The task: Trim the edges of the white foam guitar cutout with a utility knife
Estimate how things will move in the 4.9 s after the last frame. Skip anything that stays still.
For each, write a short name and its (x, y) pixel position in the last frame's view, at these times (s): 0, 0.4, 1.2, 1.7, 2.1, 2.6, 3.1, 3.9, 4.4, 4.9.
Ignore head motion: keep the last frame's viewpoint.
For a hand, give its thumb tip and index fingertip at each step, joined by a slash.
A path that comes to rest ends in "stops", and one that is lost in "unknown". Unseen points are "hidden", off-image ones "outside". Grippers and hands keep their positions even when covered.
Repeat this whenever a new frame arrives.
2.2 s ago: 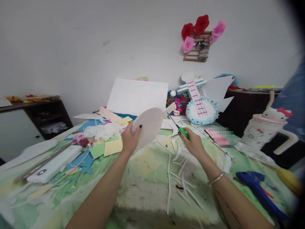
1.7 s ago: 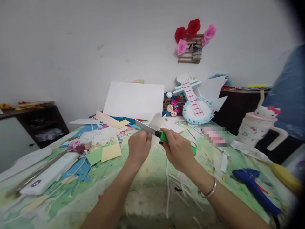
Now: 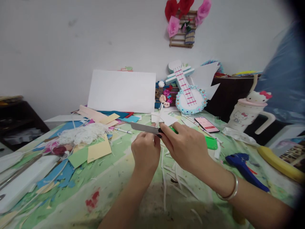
white foam guitar cutout: (158, 122) (157, 123) (158, 124) (157, 125) (153, 121) (152, 120) (151, 121) (149, 120) (150, 123) (146, 123)
green utility knife: (168, 132) (172, 132) (174, 128) (173, 128) (164, 133) (160, 134) (165, 133) (163, 131) (164, 132) (160, 140)
left hand: (152, 134)/(154, 141) (153, 132)/(154, 139) (156, 133)/(155, 130) (156, 137)/(154, 135) (148, 134)/(147, 141) (146, 136)/(143, 149) (147, 136)/(143, 145) (143, 138)/(139, 146) (145, 147)/(142, 154) (140, 142)/(136, 152)
right hand: (162, 134)/(162, 127) (166, 133)/(168, 127) (167, 129)/(169, 126) (166, 129)/(167, 126) (158, 134)/(161, 133) (153, 135)/(157, 133) (157, 135)/(162, 135) (157, 132)/(161, 131) (158, 131)/(162, 133) (151, 142)/(157, 143)

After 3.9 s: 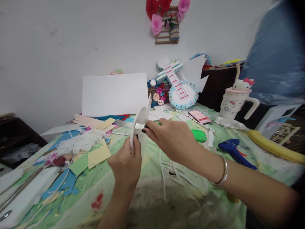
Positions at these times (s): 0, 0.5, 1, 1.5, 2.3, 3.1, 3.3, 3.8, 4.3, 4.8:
white foam guitar cutout: (140, 120) (141, 122) (137, 123) (136, 125) (139, 128) (136, 129) (139, 129) (135, 131) (137, 131) (139, 132)
green utility knife: (153, 128) (154, 129) (151, 137) (150, 137) (156, 139) (154, 138) (158, 139) (155, 143) (152, 143) (157, 143)
left hand: (136, 138)/(134, 146) (138, 146)/(137, 153) (132, 142)/(131, 151) (133, 145)/(131, 147) (136, 150)/(134, 156) (132, 153)/(130, 157) (132, 156)/(131, 165) (130, 151)/(128, 164) (131, 155)/(130, 164) (132, 157)/(131, 166)
right hand: (147, 130)/(152, 129) (148, 129)/(153, 130) (141, 140)/(149, 140) (142, 141)/(149, 139) (149, 140)/(156, 139) (147, 139)/(153, 138) (150, 141)/(156, 139) (144, 148)/(152, 146) (142, 149)/(150, 147) (149, 144)/(156, 142)

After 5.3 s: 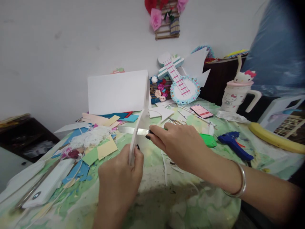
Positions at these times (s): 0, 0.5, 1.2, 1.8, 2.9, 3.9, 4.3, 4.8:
white foam guitar cutout: (142, 125) (139, 128) (140, 128) (140, 127) (138, 129) (138, 140) stops
green utility knife: (159, 134) (156, 137) (158, 137) (154, 136) (153, 139) (160, 139) (156, 138) (157, 136)
left hand: (135, 148)/(134, 158) (133, 142)/(132, 152) (133, 145)/(131, 155) (135, 148)/(134, 155) (133, 149)/(129, 163) (130, 151)/(128, 165) (131, 151)/(127, 168) (128, 152)/(126, 165)
right hand: (151, 135)/(158, 135) (146, 141)/(154, 139) (150, 139)/(157, 137) (144, 138)/(152, 138) (142, 143)/(151, 143) (151, 139)/(159, 141) (145, 139)/(153, 141) (148, 137)/(154, 137)

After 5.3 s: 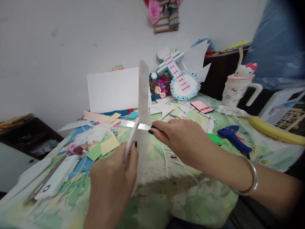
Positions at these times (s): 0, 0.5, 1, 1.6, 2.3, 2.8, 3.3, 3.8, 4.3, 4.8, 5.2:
white foam guitar cutout: (142, 135) (142, 135) (142, 136) (141, 141) (137, 144) (136, 141) (139, 142) (139, 141) (140, 141) (142, 141) (143, 142)
green utility knife: (163, 130) (163, 131) (172, 134) (172, 134) (174, 139) (171, 124) (156, 125) (152, 125) (156, 129) (162, 131) (163, 133)
left hand: (132, 147)/(130, 155) (130, 148)/(129, 156) (133, 148)/(132, 155) (127, 141)/(130, 146) (127, 137)/(124, 141) (123, 139)/(126, 137) (126, 142)/(124, 144) (127, 143)/(125, 146) (127, 143)/(125, 145) (130, 143)/(128, 146) (133, 143)/(130, 149)
right hand: (154, 130)/(159, 132) (154, 131)/(158, 132) (161, 136)/(165, 133) (161, 135)/(164, 131) (161, 142)/(169, 140) (160, 128)/(166, 132) (146, 119)/(152, 131) (144, 123)/(150, 132) (148, 128)/(156, 137) (155, 132)/(162, 140) (156, 132)/(163, 142)

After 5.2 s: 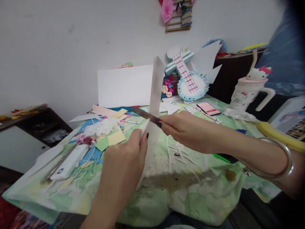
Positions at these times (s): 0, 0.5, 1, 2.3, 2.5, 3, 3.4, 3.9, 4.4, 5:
white foam guitar cutout: (152, 135) (151, 134) (151, 135) (151, 136) (149, 138) (147, 124) (151, 118) (155, 117) (155, 117) (153, 114)
green utility knife: (172, 128) (165, 126) (167, 127) (167, 128) (164, 128) (189, 106) (184, 113) (185, 118) (185, 120) (183, 122)
curved white foam strip: hidden hidden hidden hidden hidden hidden (122, 128) (130, 136) (129, 145) (129, 145)
left hand: (143, 136)/(139, 141) (141, 137)/(138, 142) (142, 137)/(138, 139) (143, 135)/(139, 140) (141, 136)/(138, 140) (129, 112)/(131, 117) (125, 104)/(129, 106) (130, 120)/(130, 121) (142, 123)/(141, 117) (142, 122)/(140, 117)
right hand: (165, 128)/(171, 137) (156, 123)/(160, 132) (156, 123)/(154, 131) (156, 124)/(155, 132) (155, 124)/(153, 134) (172, 109)/(174, 100) (172, 110)/(177, 108) (176, 113)/(181, 112) (176, 114)/(179, 112) (174, 117)/(177, 115)

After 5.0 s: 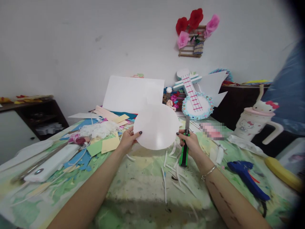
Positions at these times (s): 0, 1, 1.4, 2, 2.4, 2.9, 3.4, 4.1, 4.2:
white foam guitar cutout: (156, 126) (157, 126) (156, 126) (154, 152) (155, 168) (157, 196) (157, 197) outside outside
green utility knife: (185, 141) (186, 139) (187, 138) (203, 167) (207, 209) outside outside outside outside
left hand: (142, 132)/(141, 127) (142, 133)/(140, 127) (141, 133)/(139, 127) (140, 116)/(137, 130) (142, 129)/(140, 145) (144, 143)/(141, 158) (153, 135)/(140, 128) (181, 161)/(159, 179) (180, 163)/(158, 181)
right hand: (177, 134)/(180, 132) (178, 133)/(181, 131) (179, 133)/(183, 131) (187, 161)/(183, 152) (205, 219)/(181, 187) unknown

